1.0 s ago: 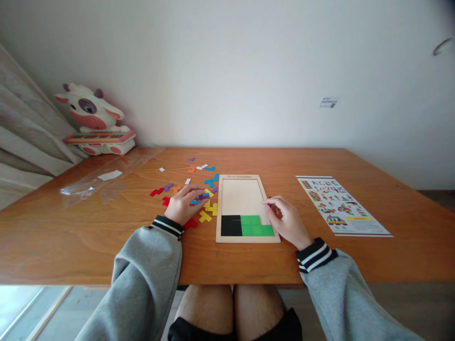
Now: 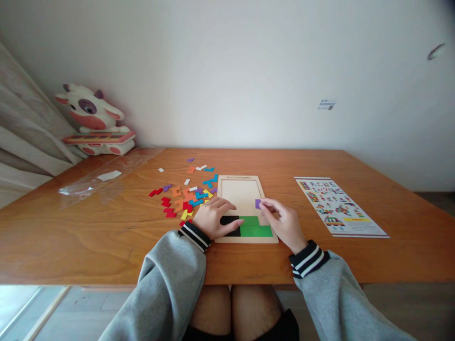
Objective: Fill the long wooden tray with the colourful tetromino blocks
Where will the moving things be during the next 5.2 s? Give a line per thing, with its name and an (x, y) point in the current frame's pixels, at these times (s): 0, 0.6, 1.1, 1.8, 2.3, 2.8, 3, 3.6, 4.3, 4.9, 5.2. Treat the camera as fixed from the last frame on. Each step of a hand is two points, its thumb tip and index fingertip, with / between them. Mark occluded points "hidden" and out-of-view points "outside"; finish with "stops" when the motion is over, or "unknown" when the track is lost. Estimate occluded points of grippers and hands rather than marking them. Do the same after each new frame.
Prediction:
small purple L-shaped block: (258, 204) (264, 212) (262, 220) stops
small purple L-shaped block: (213, 190) (213, 190) (213, 190) (213, 190) (211, 192) (209, 193) (208, 192) (229, 197) (263, 206) (267, 205) (271, 207)
left hand: (241, 223)/(237, 212) (242, 245)/(240, 217) (242, 245)/(240, 217) (240, 229)/(234, 208) (212, 196)/(216, 191) (213, 193)/(214, 189) (212, 190)/(213, 187) (240, 214)/(250, 208) (248, 215)/(254, 209) (248, 219)/(256, 218) (247, 221)/(255, 221)
right hand: (262, 206)/(259, 202) (268, 209)/(265, 208) (265, 216)/(261, 215) (267, 211)/(263, 211) (267, 210)/(264, 209) (268, 209)/(265, 208) (268, 209)/(265, 208) (265, 216)/(262, 210) (265, 209)/(263, 207) (267, 208)/(267, 204) (268, 210)/(277, 214)

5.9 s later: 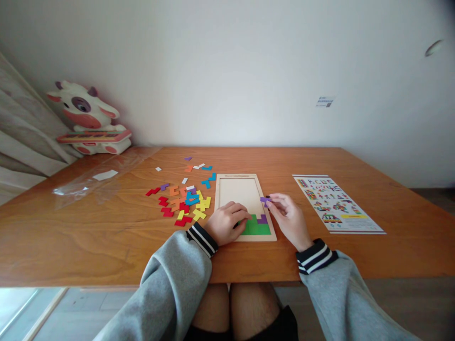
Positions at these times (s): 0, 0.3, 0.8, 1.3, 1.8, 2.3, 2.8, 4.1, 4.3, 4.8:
small purple L-shaped block: (266, 200) (264, 201) (259, 212) stops
black straight bar block: (268, 198) (268, 198) (268, 198) (268, 198) (268, 198) (270, 199) (271, 201) (245, 206) (248, 206) (249, 210)
left hand: (245, 220)/(252, 221) (245, 220)/(251, 220) (245, 219)/(250, 218) (245, 219)/(250, 218) (245, 219)/(249, 218) (245, 219)/(249, 218) (240, 212)/(244, 211) (240, 205)/(242, 200) (242, 207)/(244, 206) (245, 211)/(244, 215)
right hand: (268, 203)/(269, 197) (269, 204)/(266, 197) (262, 209)/(253, 206) (258, 209)/(255, 208) (265, 206)/(258, 203) (267, 204)/(261, 202) (275, 203)/(272, 198) (247, 203)/(247, 206) (252, 200)/(249, 203) (256, 196)/(250, 207)

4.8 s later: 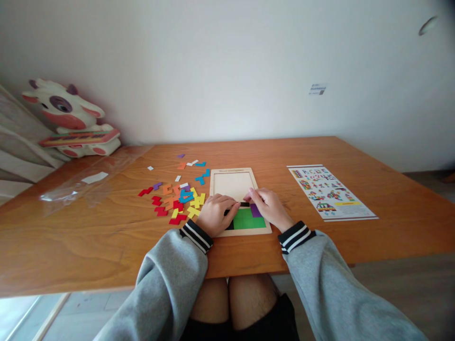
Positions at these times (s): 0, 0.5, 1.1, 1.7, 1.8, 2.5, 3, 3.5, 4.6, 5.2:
yellow T-shaped block: (194, 192) (194, 192) hidden hidden hidden hidden hidden (199, 198) (226, 203) (223, 208)
left hand: (239, 205)/(239, 210) (238, 203)/(239, 206) (199, 187)/(200, 185) (202, 190)/(201, 182) (202, 187)/(200, 179) (203, 189)/(206, 187) (205, 207)/(207, 195) (205, 201)/(207, 192) (225, 200)/(226, 200) (223, 204)/(226, 205)
right hand: (249, 190)/(244, 202) (250, 189)/(245, 203) (254, 189)/(247, 201) (253, 189)/(247, 199) (253, 189)/(247, 199) (256, 179)/(251, 190) stops

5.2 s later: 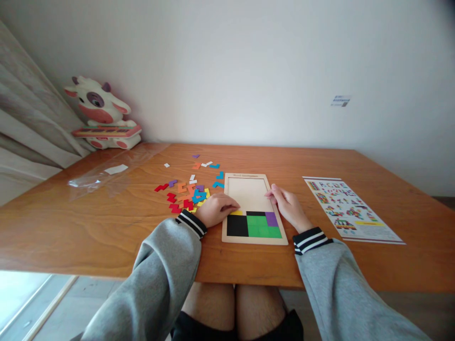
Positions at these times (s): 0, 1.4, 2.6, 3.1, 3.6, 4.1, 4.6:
orange U-shaped block: (191, 189) (196, 188) (237, 193) (238, 201) (237, 206) stops
left hand: (237, 208)/(240, 210) (202, 189)/(197, 184) (239, 191)/(238, 195) (236, 198)/(242, 197) (230, 205)/(242, 206) (219, 189)/(225, 183) (216, 189)/(216, 184)

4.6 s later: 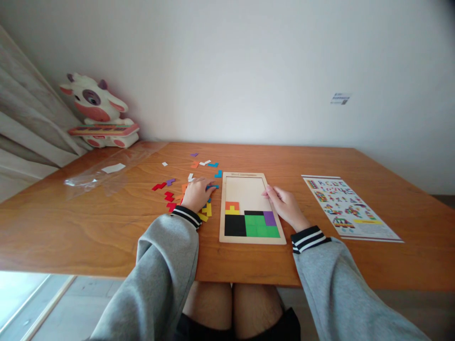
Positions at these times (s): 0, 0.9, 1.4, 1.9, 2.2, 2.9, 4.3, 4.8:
blue L-shaped block: (213, 187) (212, 187) (247, 201) (248, 200) (245, 205) (248, 209) stops
left hand: (215, 188)/(215, 183) (214, 191)/(212, 186) (247, 206)/(247, 201) (244, 198)/(246, 195) (244, 206)/(244, 205) (245, 208)/(244, 207) (188, 200)/(196, 192) (199, 209)/(202, 202)
right hand: (267, 188)/(263, 196) (267, 188)/(263, 196) (256, 201)/(252, 199) (251, 201)/(249, 197) (248, 206)/(248, 204) (254, 198)/(249, 206) (270, 188)/(263, 190) (268, 189)/(262, 191)

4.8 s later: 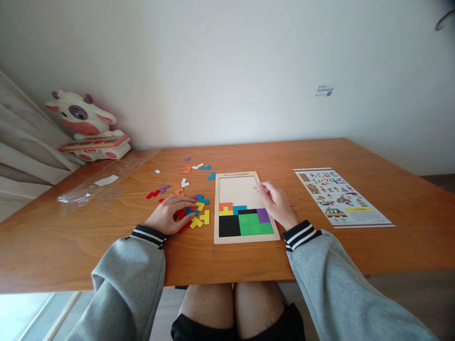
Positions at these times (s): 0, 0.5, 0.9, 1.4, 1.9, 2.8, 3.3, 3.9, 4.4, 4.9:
yellow T-shaped block: (205, 217) (205, 217) (210, 214) (212, 204) (241, 198) (252, 205) stops
left hand: (193, 214)/(196, 206) (204, 223)/(205, 212) (210, 220)/(212, 210) (208, 207)/(212, 202) (235, 205)/(240, 201) (234, 209)/(241, 208) (234, 209)/(241, 208) (205, 204)/(204, 196) (198, 210)/(197, 203) (199, 212)/(197, 202)
right hand: (258, 187)/(254, 190) (258, 187)/(254, 190) (257, 187)/(254, 191) (256, 188)/(253, 192) (249, 195)/(246, 195) (251, 201)/(250, 203) (257, 190)/(253, 194) (261, 188)/(257, 192) stops

